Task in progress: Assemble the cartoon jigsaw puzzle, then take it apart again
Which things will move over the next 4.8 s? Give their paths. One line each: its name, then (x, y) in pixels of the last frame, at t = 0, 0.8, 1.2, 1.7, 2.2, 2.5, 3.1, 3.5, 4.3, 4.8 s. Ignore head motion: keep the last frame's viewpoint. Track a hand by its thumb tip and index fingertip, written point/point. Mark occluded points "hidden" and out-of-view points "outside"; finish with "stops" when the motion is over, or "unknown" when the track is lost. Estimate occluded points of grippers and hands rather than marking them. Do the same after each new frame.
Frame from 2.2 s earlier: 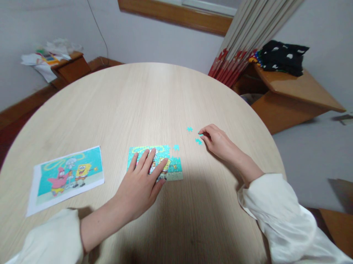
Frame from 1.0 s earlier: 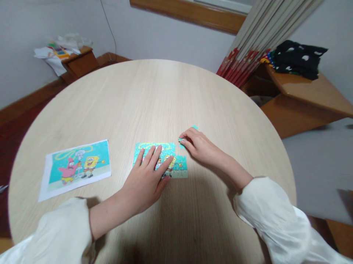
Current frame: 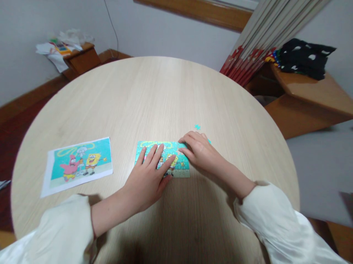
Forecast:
right hand: (180, 148)/(178, 146) (183, 144)/(178, 143) (185, 148)/(177, 150) (209, 128)/(201, 128) (204, 130)/(196, 129) (204, 130)/(196, 129) (204, 129)/(196, 129) (205, 130)/(196, 129) (205, 130)/(197, 129) (201, 128)/(197, 126)

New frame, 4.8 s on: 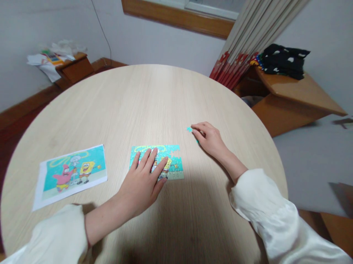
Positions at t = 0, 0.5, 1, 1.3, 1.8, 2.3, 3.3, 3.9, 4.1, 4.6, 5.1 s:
turquoise puzzle piece: (190, 130) (191, 129) (184, 141) (176, 152) stops
right hand: (193, 130)/(189, 129) (192, 127)/(190, 132) (184, 139)/(181, 141) (178, 152)/(172, 152) (177, 152)/(172, 151) (175, 155)/(174, 155) (175, 155)/(169, 158) (180, 149)/(174, 149) (201, 136)/(198, 138) (201, 144)/(194, 140) (200, 145)/(198, 143)

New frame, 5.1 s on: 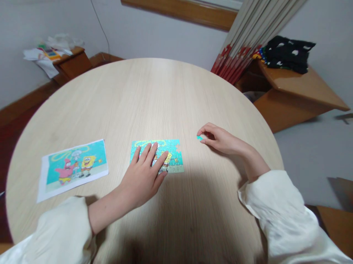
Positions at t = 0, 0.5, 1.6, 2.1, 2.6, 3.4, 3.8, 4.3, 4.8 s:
turquoise puzzle piece: (200, 138) (195, 136) (189, 145) (181, 148) (181, 147) hidden hidden hidden hidden
left hand: (164, 170)/(166, 154) (165, 168)/(165, 153) (156, 158)/(155, 141) (157, 160)/(155, 143) (157, 160)/(155, 143) (157, 160)/(155, 141) (162, 160)/(156, 141) (156, 163)/(149, 144) (161, 147)/(154, 131)
right hand: (200, 140)/(198, 138) (199, 137)/(199, 138) (186, 141)/(186, 139) (178, 147)/(181, 145) (177, 146)/(179, 144) (177, 163)/(174, 146) (177, 159)/(175, 145) (170, 162)/(176, 141) (172, 144)/(178, 128)

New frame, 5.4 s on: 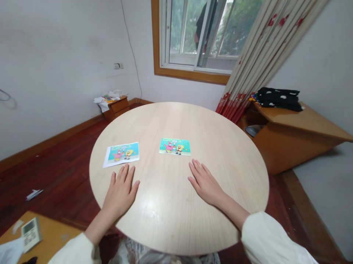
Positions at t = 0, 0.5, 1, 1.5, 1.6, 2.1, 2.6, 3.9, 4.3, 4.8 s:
printed cartoon reference picture: (122, 154) (122, 154) (122, 154) (122, 155) (122, 154) (135, 147) (138, 145) (144, 146) stops
left hand: (137, 180)/(133, 167) (135, 177)/(132, 168) (134, 174)/(132, 169) (131, 171)/(130, 163) (132, 171)/(130, 159) (144, 163)/(142, 154) (149, 160)/(146, 151) (154, 155)/(154, 149) (156, 156)/(159, 149) (157, 156)/(160, 150)
right hand: (189, 177)/(188, 163) (191, 182)/(187, 170) (190, 189)/(184, 177) (193, 180)/(187, 170) (195, 176)/(190, 166) (195, 173)/(194, 161) (184, 162)/(187, 150) stops

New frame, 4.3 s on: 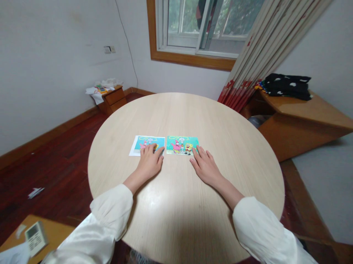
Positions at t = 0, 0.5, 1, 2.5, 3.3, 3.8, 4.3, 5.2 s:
right hand: (191, 159)/(192, 149) (191, 159)/(192, 149) (191, 159)/(192, 149) (191, 159)/(192, 149) (191, 159)/(192, 149) (190, 155)/(192, 147) (190, 153)/(192, 143) (184, 145)/(188, 136)

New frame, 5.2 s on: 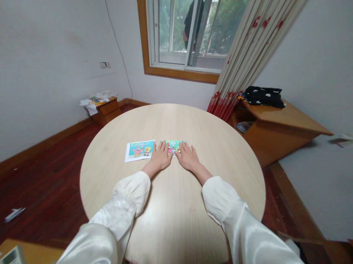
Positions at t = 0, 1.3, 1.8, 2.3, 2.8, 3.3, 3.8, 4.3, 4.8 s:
right hand: (176, 151)/(179, 143) (175, 176)/(179, 162) unknown

